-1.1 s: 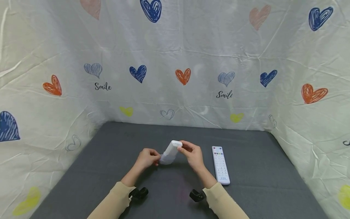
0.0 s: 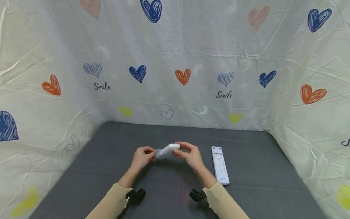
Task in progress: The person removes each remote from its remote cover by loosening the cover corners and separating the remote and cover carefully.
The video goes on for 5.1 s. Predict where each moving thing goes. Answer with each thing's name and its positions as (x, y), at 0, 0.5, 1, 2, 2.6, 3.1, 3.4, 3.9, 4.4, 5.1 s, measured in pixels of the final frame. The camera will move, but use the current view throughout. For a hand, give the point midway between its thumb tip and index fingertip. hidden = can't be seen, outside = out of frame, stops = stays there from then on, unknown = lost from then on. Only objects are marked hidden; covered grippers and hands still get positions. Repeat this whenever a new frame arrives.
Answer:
small blue and white remote: (167, 151) (167, 153) (166, 154) (165, 157) stops
short translucent remote cover: (160, 154) (160, 151) (158, 149) (157, 148) (156, 148) (155, 147) (155, 147) stops
left hand: (146, 151) (145, 148) (144, 147) (144, 144) (143, 144) (142, 143) (141, 142) stops
right hand: (165, 147) (167, 147) (166, 150) (163, 155) (162, 157) stops

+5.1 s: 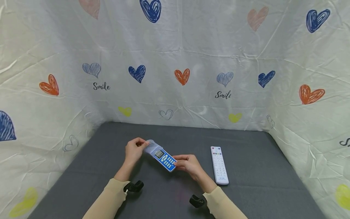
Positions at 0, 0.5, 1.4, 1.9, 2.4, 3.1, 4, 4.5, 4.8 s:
small blue and white remote: (164, 159) (165, 160) (169, 160) (168, 156) (171, 155) (170, 156) (169, 158) (167, 159) (165, 159)
short translucent remote cover: (151, 147) (150, 146) (140, 147) (146, 147) (147, 148) (147, 155) (151, 155) stops
left hand: (139, 142) (138, 141) (130, 139) (135, 140) (135, 141) (138, 146) stops

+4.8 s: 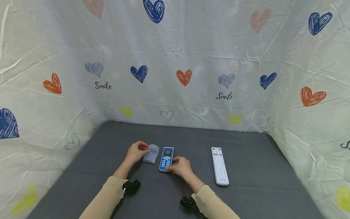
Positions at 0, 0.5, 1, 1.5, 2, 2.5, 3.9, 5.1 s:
long white remote: (220, 166) (220, 166) (220, 166) (220, 166) (220, 166) (220, 166) (220, 160) (218, 151)
long translucent remote cover: (220, 167) (220, 167) (220, 167) (220, 167) (220, 167) (220, 167) (220, 161) (218, 152)
left hand: (139, 147) (139, 147) (151, 137) (183, 145) (198, 156) (204, 164) (203, 160) (201, 152)
right hand: (159, 162) (159, 162) (176, 151) (204, 148) (217, 156) (213, 161) (212, 157) (211, 150)

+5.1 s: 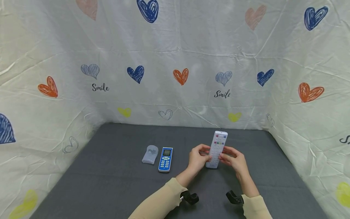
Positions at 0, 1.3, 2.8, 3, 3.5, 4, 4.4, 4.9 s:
long white remote: (217, 150) (213, 162) (212, 167) stops
long translucent remote cover: (217, 151) (213, 163) (212, 168) stops
left hand: (200, 151) (198, 152) (196, 158) (195, 158) (194, 150) (195, 148) stops
right hand: (210, 148) (206, 154) (204, 159) stops

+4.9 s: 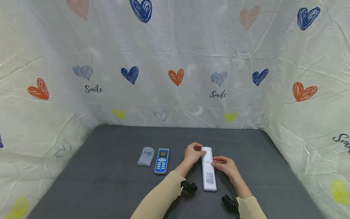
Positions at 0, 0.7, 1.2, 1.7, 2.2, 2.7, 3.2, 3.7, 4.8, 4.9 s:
right hand: (201, 158) (201, 151) (202, 144) stops

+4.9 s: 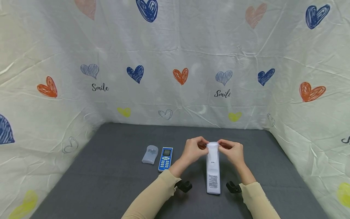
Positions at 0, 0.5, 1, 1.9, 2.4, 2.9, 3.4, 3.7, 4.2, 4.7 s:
long white remote: (213, 168) (213, 168) (212, 170) (211, 171) (211, 167) (211, 159) (212, 161) stops
long translucent remote cover: (213, 168) (213, 169) (212, 171) (211, 172) (211, 168) (211, 160) (212, 162) (213, 162) (213, 163) (213, 165)
left hand: (197, 145) (196, 145) (195, 146) (193, 146) (194, 142) (195, 137) (196, 139) (196, 139) (198, 141) (198, 143)

